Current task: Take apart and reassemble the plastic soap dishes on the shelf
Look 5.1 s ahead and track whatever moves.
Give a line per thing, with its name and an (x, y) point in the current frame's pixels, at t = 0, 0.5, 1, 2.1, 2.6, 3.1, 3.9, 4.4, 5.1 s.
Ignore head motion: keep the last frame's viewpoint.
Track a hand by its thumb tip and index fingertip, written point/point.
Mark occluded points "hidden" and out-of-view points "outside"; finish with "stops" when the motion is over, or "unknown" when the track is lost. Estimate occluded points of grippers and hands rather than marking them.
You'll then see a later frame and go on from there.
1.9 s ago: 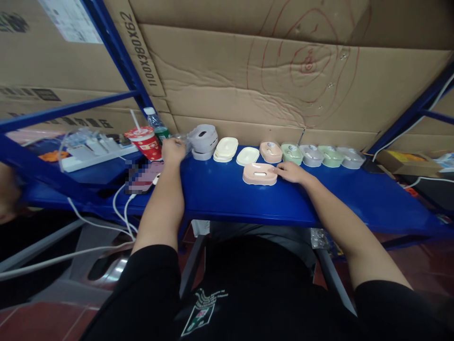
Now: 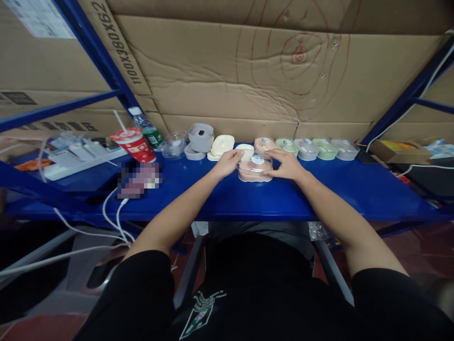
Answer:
pink soap dish: (255, 172) (255, 172) (254, 171) hidden (319, 172) (341, 171) stops
clear plastic lid: (255, 163) (256, 166) (255, 164) hidden (318, 168) (340, 166) (345, 167) stops
cream soap dish tray: (244, 150) (244, 150) (244, 150) (244, 150) (244, 150) (244, 155) (250, 169) (252, 166) (252, 165)
left hand: (246, 149)/(245, 155) (251, 160)/(246, 168) (244, 157)/(243, 157) (226, 152)/(226, 151) (231, 156)/(230, 152) (246, 169)/(246, 164) (239, 160)/(238, 161) (184, 137)/(180, 132) (205, 144)/(202, 139)

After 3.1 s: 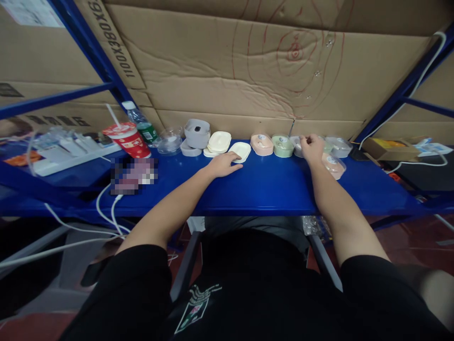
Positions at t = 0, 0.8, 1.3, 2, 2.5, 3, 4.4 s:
cream soap dish tray: (240, 152) (245, 165) (248, 163) (248, 162) (244, 165) (245, 167) hidden
gray soap dish body: (197, 132) (197, 132) (197, 132) (199, 130) (208, 115) (250, 150) (245, 164)
left hand: (242, 166)/(242, 161) (235, 157)/(234, 158) (179, 133)/(175, 128) (201, 141)/(198, 135) (202, 130)/(199, 132) (231, 142)/(236, 150) (223, 146)/(222, 145)
right hand: (302, 137)/(302, 141) (255, 174)/(252, 166) (260, 169)/(256, 166) (261, 169)/(257, 165) (258, 167)/(253, 155) (255, 164)/(264, 133) (252, 172)/(250, 154)

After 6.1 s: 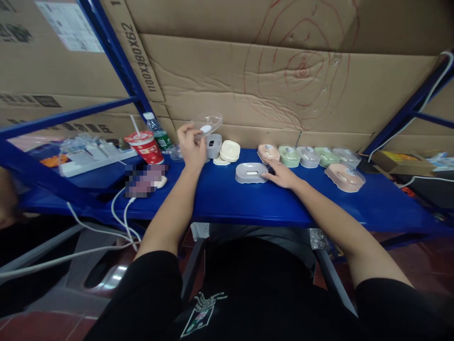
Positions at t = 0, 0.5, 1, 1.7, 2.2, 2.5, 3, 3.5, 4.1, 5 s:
gray soap dish body: (251, 172) (251, 172) (253, 175) (254, 176) (254, 175) (258, 175) (293, 172) (313, 173) (322, 178) (322, 178)
clear plastic lid: (204, 126) (254, 155) (253, 167) (255, 169) (255, 169) (258, 169) (293, 167) (313, 168) (323, 173) (323, 173)
cream soap dish tray: (230, 151) (230, 151) (230, 151) (230, 151) (230, 151) (230, 151) (231, 149) (231, 150) (237, 151) (241, 145)
left hand: (204, 136)/(201, 133) (246, 155)/(244, 147) (248, 163)/(246, 162) (249, 164)/(247, 168) (249, 163)/(247, 163) (248, 161)/(247, 160) (240, 161)/(238, 156) (236, 165)/(236, 156) (232, 165)/(231, 160) (237, 161)/(234, 158)
right hand: (261, 175)/(260, 157) (268, 160)/(268, 163) (262, 163)/(270, 178) (263, 165)/(271, 179) (263, 167)/(269, 171) (259, 181)/(255, 170) (259, 181)/(257, 174) (272, 175)/(281, 176) (269, 176)/(270, 173) (271, 175)/(271, 170)

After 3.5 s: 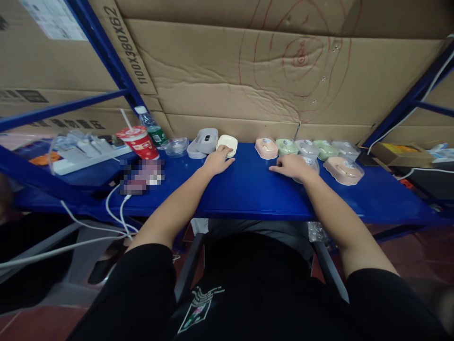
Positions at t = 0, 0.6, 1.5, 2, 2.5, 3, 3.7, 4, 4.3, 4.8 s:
gray soap dish body: (311, 167) (320, 172) stops
clear plastic lid: (311, 162) (321, 167) stops
cream soap dish tray: (227, 144) (233, 145) (237, 139) (250, 169) stops
cream soap dish tray: hidden hidden hidden (227, 146) (228, 147) (238, 151) (243, 151) stops
gray soap dish body: (207, 139) (207, 139) (207, 139) (207, 139) (207, 139) (207, 139) (207, 137) (211, 131) (244, 144) (252, 168)
left hand: (234, 160)/(233, 150) (229, 160)/(228, 155) (234, 156)/(231, 153) (245, 167)/(242, 166) (227, 159)/(227, 157) (234, 158)/(232, 154) (212, 149)/(211, 145) (211, 141)/(208, 137) (233, 145)/(229, 145) (241, 159)/(234, 168)
right hand: (270, 169)/(279, 171) (266, 170)/(268, 167) (269, 169)/(269, 165) (270, 170)/(265, 165) (269, 170)/(266, 165) (269, 170)/(265, 165) (269, 171)/(266, 165) (270, 170)/(266, 165) (266, 160)/(267, 145) (264, 160)/(269, 170)

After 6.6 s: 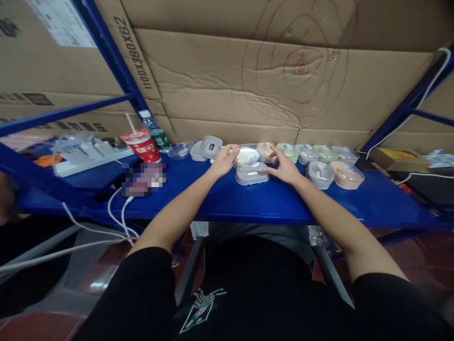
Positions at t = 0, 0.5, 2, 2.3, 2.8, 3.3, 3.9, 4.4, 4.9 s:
cream soap dish tray: (247, 155) (247, 155) (247, 155) (247, 155) (247, 155) (247, 160) (252, 167) (250, 178) (252, 184)
gray soap dish body: (252, 174) (252, 174) (255, 173) (263, 174) (291, 179) (303, 174) stops
clear plastic lid: (251, 156) (253, 166) (254, 168) (263, 168) (288, 162) (303, 169) stops
gray soap dish body: (211, 147) (211, 147) (211, 147) (210, 145) (206, 143) (212, 148) (212, 148) (213, 145) (223, 137)
left hand: (240, 146)/(241, 149) (245, 157)/(247, 161) (242, 160)/(242, 156) (223, 154)/(221, 149) (217, 154)/(215, 147) (243, 172)/(244, 166) (242, 157)/(240, 160) (222, 159)/(220, 153) (219, 150)/(213, 143)
right hand: (262, 169)/(267, 147) (262, 170)/(261, 158) (256, 180)/(254, 170) (255, 179)/(252, 171) (274, 165)/(282, 166) (258, 179)/(259, 177) (266, 163)/(264, 158) (261, 171)/(263, 168) (263, 168)/(263, 159)

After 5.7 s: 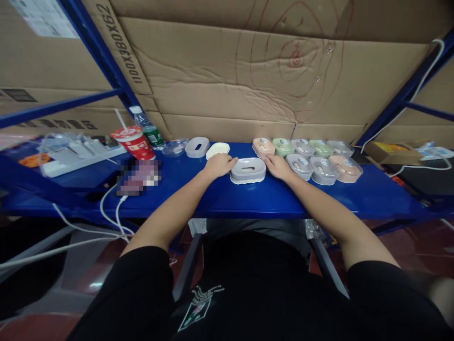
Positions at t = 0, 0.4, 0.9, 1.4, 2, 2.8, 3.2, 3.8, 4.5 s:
clear plastic lid: (174, 147) (174, 147) (174, 147) (174, 147) (174, 147) (174, 147) (173, 147) (190, 122) (246, 146)
left hand: (237, 159)/(230, 170) (238, 161)/(228, 169) (240, 158)/(235, 165) (241, 162)/(240, 165) (238, 158)/(240, 159) (197, 139)/(195, 137) (180, 153)/(176, 151) (190, 131)/(187, 128) (238, 143)/(237, 138)
right hand: (263, 158)/(262, 165) (262, 162)/(260, 165) (257, 164)/(256, 165) (251, 187)/(246, 159) (251, 183)/(245, 158) (250, 185)/(245, 161) (250, 185)/(245, 162) (250, 185)/(247, 159) (257, 162)/(268, 135)

